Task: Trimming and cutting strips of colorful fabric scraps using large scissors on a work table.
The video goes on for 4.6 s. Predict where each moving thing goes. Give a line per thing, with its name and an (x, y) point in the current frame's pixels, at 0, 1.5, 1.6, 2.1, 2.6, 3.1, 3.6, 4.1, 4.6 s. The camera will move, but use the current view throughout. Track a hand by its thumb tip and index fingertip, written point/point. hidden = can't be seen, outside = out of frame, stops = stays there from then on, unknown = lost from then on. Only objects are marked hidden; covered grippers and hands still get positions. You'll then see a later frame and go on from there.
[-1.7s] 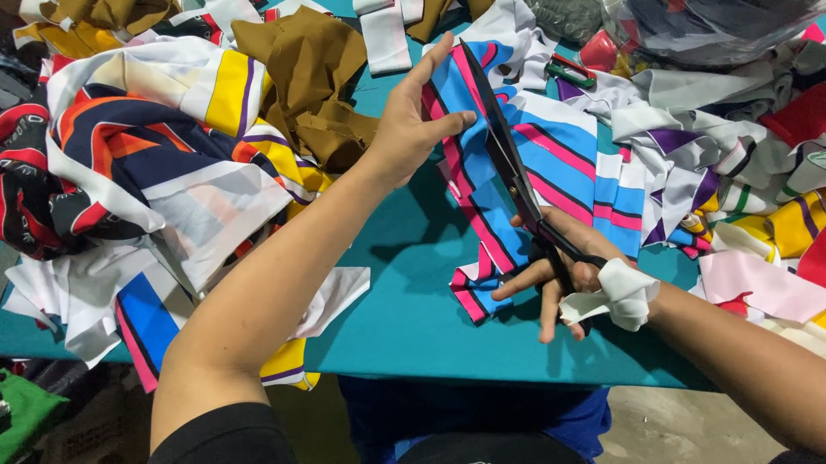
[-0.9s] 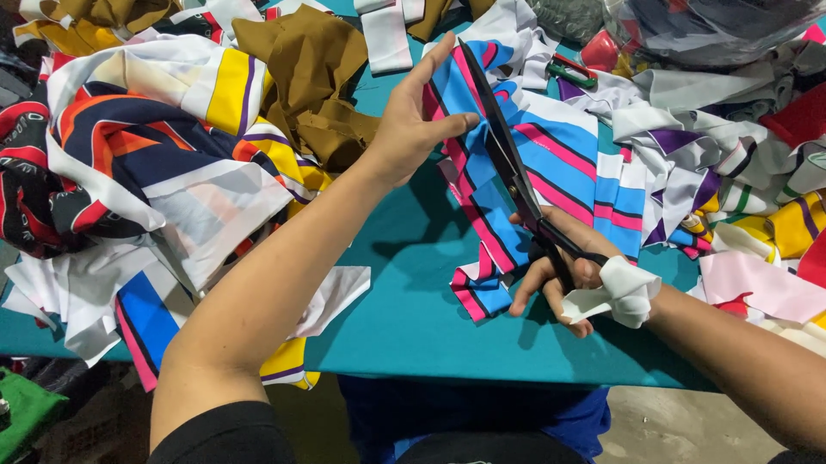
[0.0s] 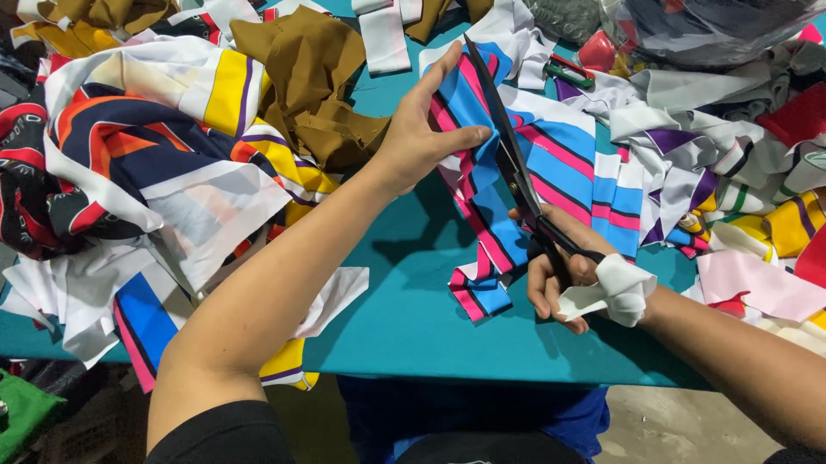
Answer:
left hand: (483, 130)/(461, 49) (462, 108)/(448, 43) (467, 113)/(450, 41) (476, 129)/(451, 41) (458, 101)/(447, 40) (477, 124)/(454, 39) (460, 100)/(450, 40) (477, 125)/(453, 38) (463, 103)/(448, 37)
right hand: (582, 262)/(511, 212) (546, 270)/(518, 210) (541, 266)/(507, 215) (542, 265)/(510, 216) (539, 270)/(509, 211) (548, 268)/(509, 217) (536, 271)/(508, 213) (548, 267)/(511, 212) (540, 270)/(511, 205)

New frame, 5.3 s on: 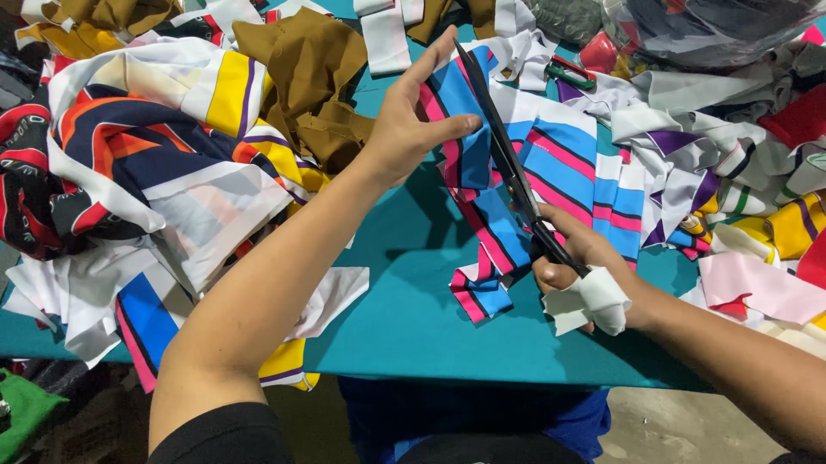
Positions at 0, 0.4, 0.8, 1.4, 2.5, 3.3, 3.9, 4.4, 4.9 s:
blue and pink striped fabric strip: (478, 180) (476, 178) (473, 181) (473, 181) (477, 184) (482, 189) (483, 190) (482, 192) (484, 197)
left hand: (473, 121)/(451, 37) (462, 95)/(448, 32) (473, 117)/(450, 34) (468, 94)/(437, 28) (452, 76)/(467, 72) (468, 96)/(476, 85) (468, 95)/(482, 88) (472, 103)/(487, 90) (486, 119)/(497, 92)
right hand: (538, 269)/(516, 211) (534, 271)/(517, 204) (543, 270)/(514, 217) (535, 270)/(515, 209) (544, 270)/(519, 211) (555, 274)/(513, 212) (538, 275)/(512, 214) (530, 275)/(508, 214) (531, 282)/(512, 207)

